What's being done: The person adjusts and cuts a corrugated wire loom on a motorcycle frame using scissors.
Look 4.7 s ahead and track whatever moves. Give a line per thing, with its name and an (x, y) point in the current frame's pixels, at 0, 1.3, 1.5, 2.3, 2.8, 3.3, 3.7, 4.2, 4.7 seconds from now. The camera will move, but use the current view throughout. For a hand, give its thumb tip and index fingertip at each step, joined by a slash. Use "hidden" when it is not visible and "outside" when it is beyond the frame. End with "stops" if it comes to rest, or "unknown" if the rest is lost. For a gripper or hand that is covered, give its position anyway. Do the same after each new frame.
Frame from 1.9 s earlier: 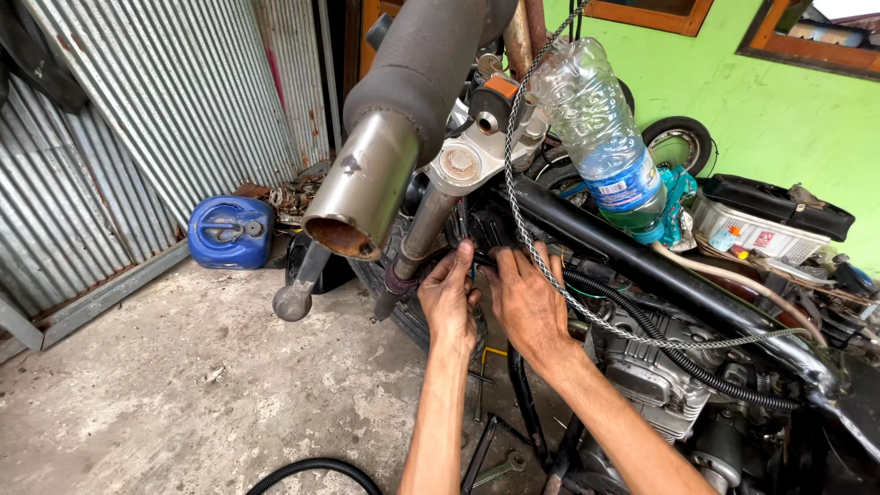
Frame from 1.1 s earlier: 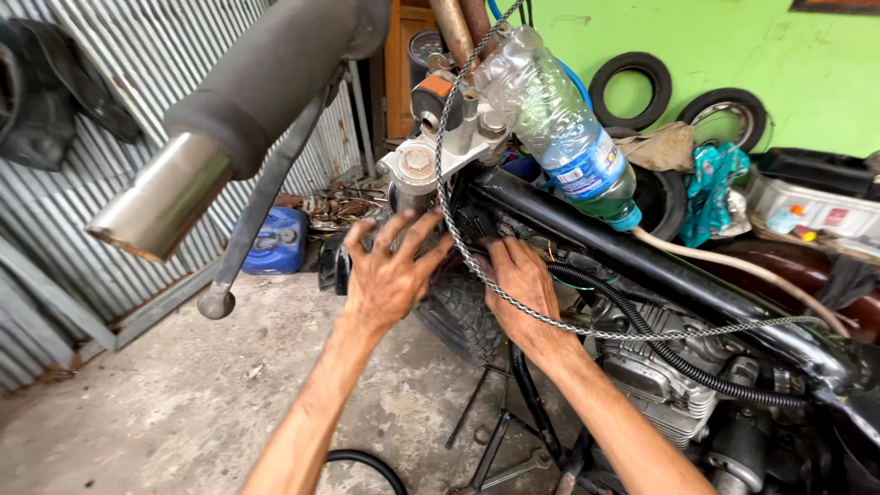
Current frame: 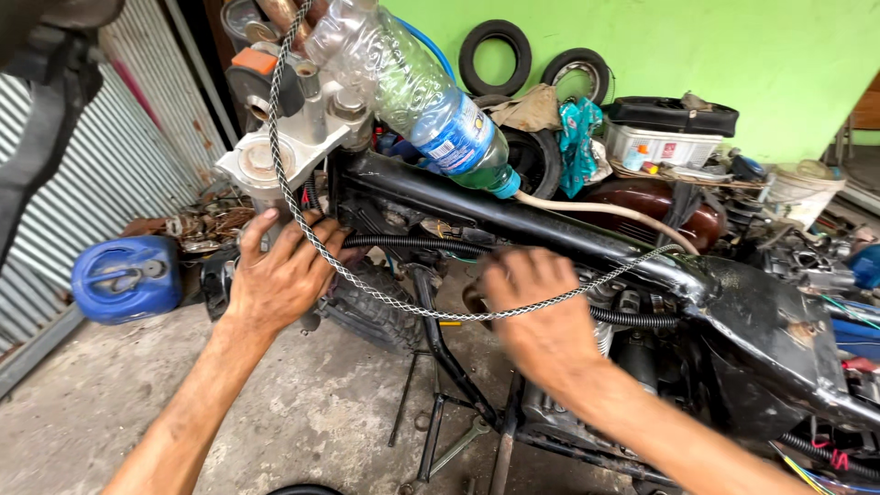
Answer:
left hand: (345, 249)/(343, 236) (618, 341)/(635, 320) (631, 318)/(649, 305) (652, 306)/(649, 298) (648, 316)/(662, 307) (648, 301)/(656, 304) (634, 303)/(648, 301) (636, 304)/(654, 301) (642, 302)/(647, 307)
right hand: (494, 285)/(491, 274) (739, 246)/(742, 262) (740, 241)/(741, 256) (738, 236)/(735, 263) (732, 234)/(718, 253) (732, 235)/(736, 266) (730, 234)/(714, 252) (726, 235)/(717, 257) (729, 234)/(738, 272)

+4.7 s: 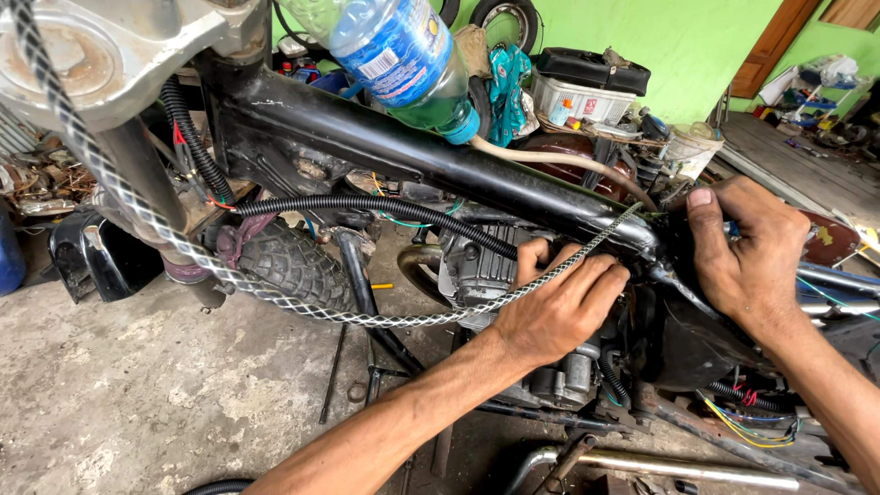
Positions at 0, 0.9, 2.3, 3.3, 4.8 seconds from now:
black corrugated wire loom: (424, 213) (427, 214) (426, 214) (398, 214) (401, 200)
left hand: (612, 267)/(618, 273) (603, 276)/(628, 270) (327, 264)/(324, 283) (246, 197)/(198, 207) (273, 193)/(258, 155)
right hand: (703, 189)/(704, 230) (701, 186)/(677, 211) (563, 288)/(583, 182) (530, 278)/(561, 178) (531, 253)/(546, 157)

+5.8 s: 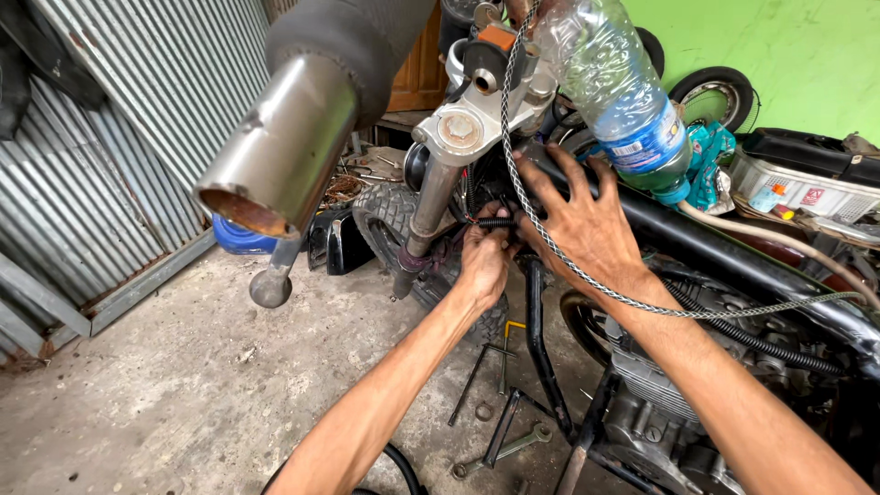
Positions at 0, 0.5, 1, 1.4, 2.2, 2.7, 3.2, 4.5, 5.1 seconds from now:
black corrugated wire loom: (674, 294) (666, 286) (661, 286) (642, 275) (647, 277) (649, 275) (647, 274) (583, 245) (629, 270)
left hand: (508, 214)/(509, 212) (486, 240)/(486, 231) (498, 221)/(488, 212) (500, 217)/(481, 209) (510, 203)/(512, 204) (508, 200)/(504, 213) (518, 189)/(520, 211) (526, 206)/(523, 224) (583, 254)/(557, 258)
right hand: (521, 226)/(530, 221) (528, 231)/(536, 210) (524, 231)/(538, 215) (518, 217)/(533, 212) (520, 213)/(528, 209) (522, 219)/(529, 209) (528, 218)/(533, 202) (614, 252)/(607, 204) (695, 308)/(696, 280)

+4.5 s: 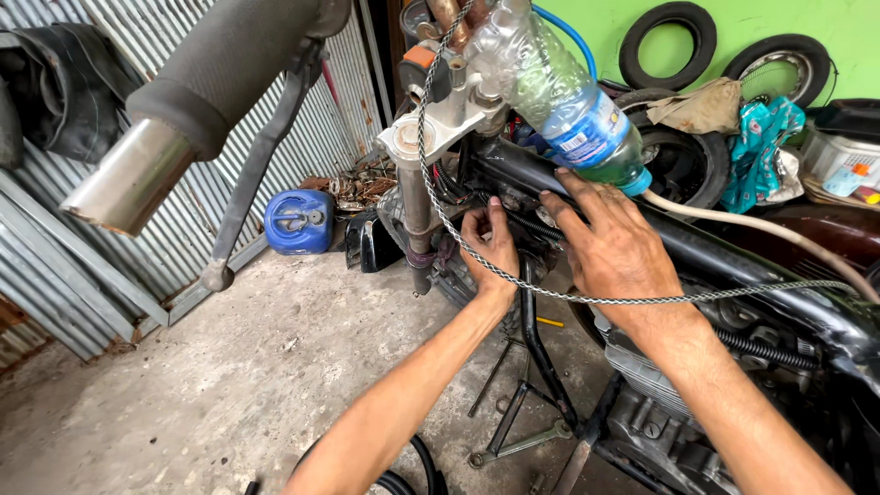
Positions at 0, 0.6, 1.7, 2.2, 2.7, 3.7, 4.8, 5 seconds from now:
black corrugated wire loom: (553, 235) (595, 257) (597, 270) (595, 269) (599, 271) (596, 271) (601, 267) (606, 270)
left hand: (497, 201)/(499, 218) (542, 244)/(524, 248) (720, 341)/(701, 335) (779, 369)/(761, 377) (777, 359)/(778, 361) (807, 369)/(784, 373) (811, 369)/(800, 375) (736, 356)/(722, 375)
right hand: (560, 240)/(543, 195) (629, 291)/(626, 264) (796, 424)/outside (806, 395)/(877, 344) (809, 390)/(874, 343) (813, 389)/(875, 353) (817, 389)/outside (814, 390)/outside

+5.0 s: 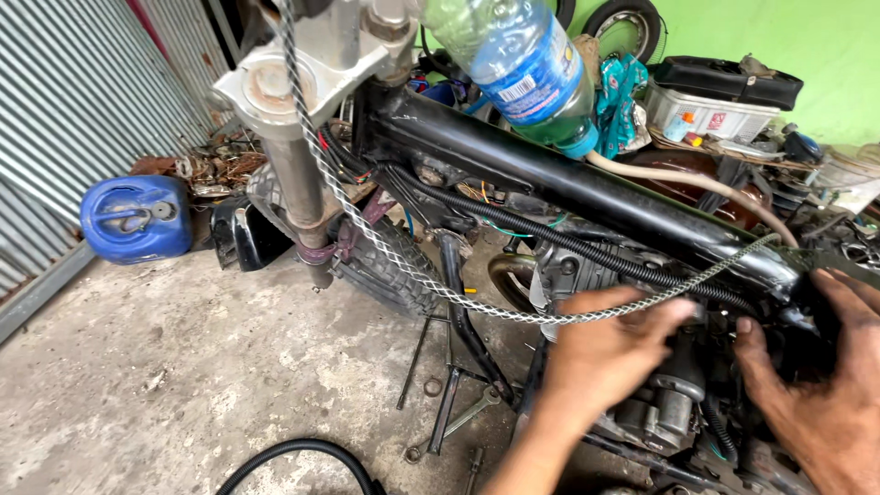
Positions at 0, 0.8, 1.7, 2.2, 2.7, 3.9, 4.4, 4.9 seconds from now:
black corrugated wire loom: (539, 231) (529, 228) (576, 242) (585, 248) (492, 206) (510, 219) (511, 219) (528, 230)
left hand: (690, 309)/(671, 330) (338, 173)/(328, 163) (382, 154)/(392, 181) (380, 162)/(384, 184) (365, 156)/(387, 177) (366, 176)/(379, 178) (365, 171)/(374, 179) (371, 182)/(374, 179)
right hand: (751, 328)/(825, 273) (402, 195)/(393, 186) (412, 199)/(398, 117) (410, 195)/(399, 117) (477, 228)/(479, 208) (676, 290)/(684, 289) (664, 286)/(678, 282) (747, 328)/(764, 313)

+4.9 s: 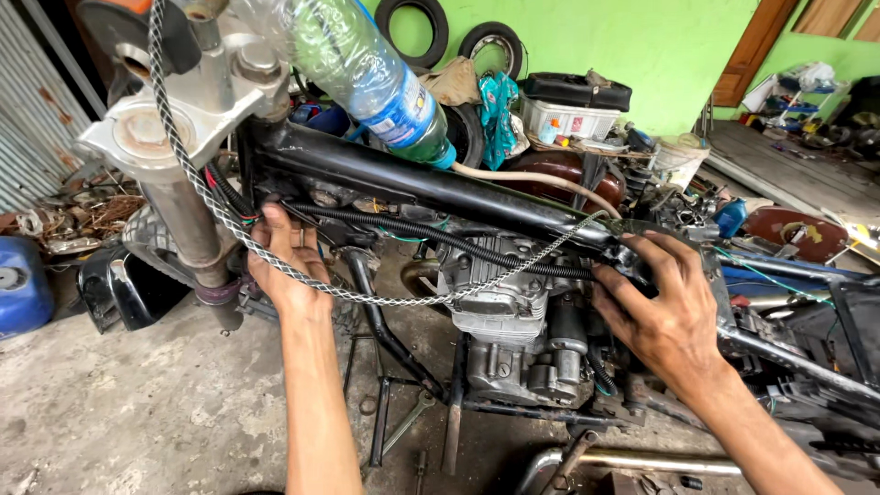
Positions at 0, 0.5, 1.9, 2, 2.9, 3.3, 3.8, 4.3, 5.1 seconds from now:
black corrugated wire loom: (426, 232) (425, 228) (437, 236) (435, 237) (431, 240) (414, 238) (427, 240) (439, 242) (457, 242)
left hand: (273, 208)/(276, 205) (264, 191)/(274, 204) (506, 252)/(506, 263) (510, 253)/(507, 264) (589, 272)/(581, 275) (396, 248)/(407, 266) (229, 219)/(221, 214) (250, 228)/(236, 219) (254, 237)/(251, 226)
right hand: (595, 282)/(602, 268) (597, 271)/(599, 274) (600, 284)/(608, 281) (600, 286)/(610, 280) (607, 283)/(628, 253) (526, 323)/(526, 300) (269, 228)/(258, 150) (276, 241)/(264, 122) (262, 223)/(267, 119)

